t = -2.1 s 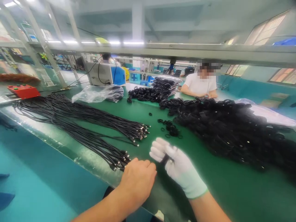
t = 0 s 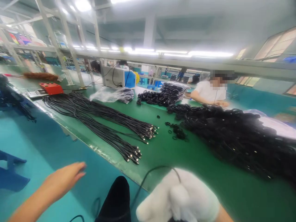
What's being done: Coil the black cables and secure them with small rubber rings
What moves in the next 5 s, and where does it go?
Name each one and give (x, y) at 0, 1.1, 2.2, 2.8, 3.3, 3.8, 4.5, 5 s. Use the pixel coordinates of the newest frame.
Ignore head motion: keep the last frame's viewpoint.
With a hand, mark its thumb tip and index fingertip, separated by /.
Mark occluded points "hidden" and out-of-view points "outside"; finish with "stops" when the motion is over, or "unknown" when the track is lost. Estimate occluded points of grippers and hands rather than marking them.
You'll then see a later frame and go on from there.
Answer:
black cable: (149, 173) (175, 187) (173, 174) (165, 185) (162, 190) (166, 174) (156, 204) (164, 180)
left hand: (80, 172)/(86, 173) (172, 175)/(173, 182) (154, 173)/(157, 181) (154, 164)/(153, 172) (154, 180)/(153, 184) (149, 181)/(149, 193) (151, 177)/(155, 181) (144, 195)/(146, 202)
right hand: (169, 189)/(150, 208) (203, 168)/(189, 172) (181, 158)/(165, 151) (177, 180)/(163, 174) (161, 178)/(149, 175) unknown

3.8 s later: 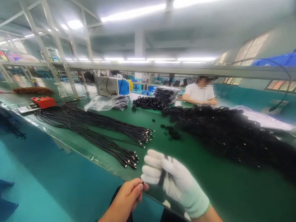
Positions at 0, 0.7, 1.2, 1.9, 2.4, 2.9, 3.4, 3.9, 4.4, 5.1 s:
black cable: (162, 175) (152, 203) (160, 180) (152, 198) (156, 202) (151, 186) (146, 185) (144, 193) (144, 190) (148, 177)
left hand: (146, 184)/(147, 196) (147, 179)/(152, 182) (142, 198)/(144, 205) (149, 182)/(149, 180) (150, 182)/(150, 181) (146, 174)/(148, 172) (142, 181)/(143, 177) (139, 185)/(146, 183) (142, 186)/(151, 181) (142, 167)/(152, 168)

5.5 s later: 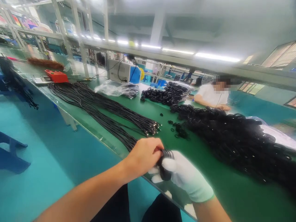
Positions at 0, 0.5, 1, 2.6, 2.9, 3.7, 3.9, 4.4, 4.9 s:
black cable: (166, 165) (163, 165) (164, 164) (185, 150) (185, 151) (172, 152) (173, 149) (184, 148) (179, 147)
left hand: (159, 151)/(164, 155) (161, 156)/(161, 153) (157, 154)/(162, 156) (168, 145)/(167, 149) (167, 161)/(168, 159) (174, 164)/(175, 151) (170, 155)/(169, 155) (178, 140)/(178, 138) (177, 143)/(184, 136)
right hand: (163, 161)/(153, 159) (157, 163)/(152, 163) (160, 165)/(155, 165) unknown

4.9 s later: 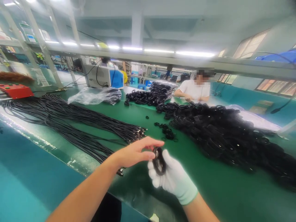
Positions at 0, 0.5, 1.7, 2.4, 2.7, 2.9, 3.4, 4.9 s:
black cable: (159, 161) (155, 157) (151, 162) (149, 160) (149, 161) (149, 162) (150, 167) (147, 163)
left hand: (156, 156)/(164, 146) (155, 159)/(153, 161) (150, 163)/(148, 168) (142, 155)/(152, 151) (141, 157)/(150, 153) (139, 159)/(149, 150) (144, 156)/(145, 162) (143, 155)/(148, 151)
right hand: (163, 151)/(151, 160) (151, 170)/(150, 157) (148, 173)/(145, 160) (146, 170)/(143, 156) (148, 175)/(143, 162) (148, 172)/(145, 163) (148, 175)/(145, 169) (146, 172)/(142, 161)

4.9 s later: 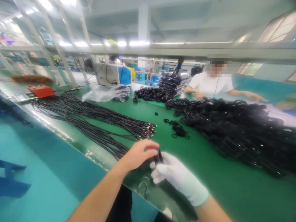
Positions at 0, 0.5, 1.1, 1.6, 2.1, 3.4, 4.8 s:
black cable: (158, 158) (166, 162) (165, 158) (181, 138) (219, 116) hidden hidden
black cable: hidden hidden hidden hidden hidden (157, 140) (182, 185)
left hand: (155, 151)/(159, 147) (147, 149)/(150, 148) (147, 149)/(150, 150) (148, 150)/(149, 150) (148, 150)/(150, 150) (143, 131)/(145, 132) (170, 187)/(166, 190)
right hand: (158, 167)/(153, 156) (172, 167)/(167, 147) (169, 166)/(163, 150) (183, 143)/(184, 133) (207, 120)/(211, 113) (164, 165)/(159, 173) (194, 139)/(184, 137)

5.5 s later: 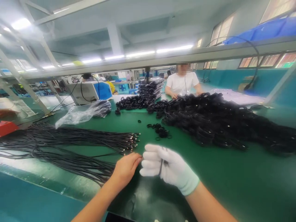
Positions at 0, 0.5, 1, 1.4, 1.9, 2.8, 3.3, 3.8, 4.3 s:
black cable: (160, 168) (149, 183) (156, 168) (146, 191) (152, 170) (152, 169) (149, 172) (144, 192) (143, 189)
left hand: (141, 160)/(142, 166) (146, 169)/(144, 168) (137, 176)/(139, 180) (144, 174)/(143, 171) (139, 182)/(140, 187) (132, 162)/(135, 165) (143, 177)/(140, 183) (141, 175)/(139, 177) (137, 170)/(141, 171)
right hand: (159, 149)/(154, 153) (149, 182)/(133, 183) (155, 154)/(150, 154) (143, 185)/(134, 189) (150, 156)/(143, 153) (150, 155)/(142, 151) (143, 162)/(139, 158) (138, 184)/(130, 187) (140, 183)/(133, 186)

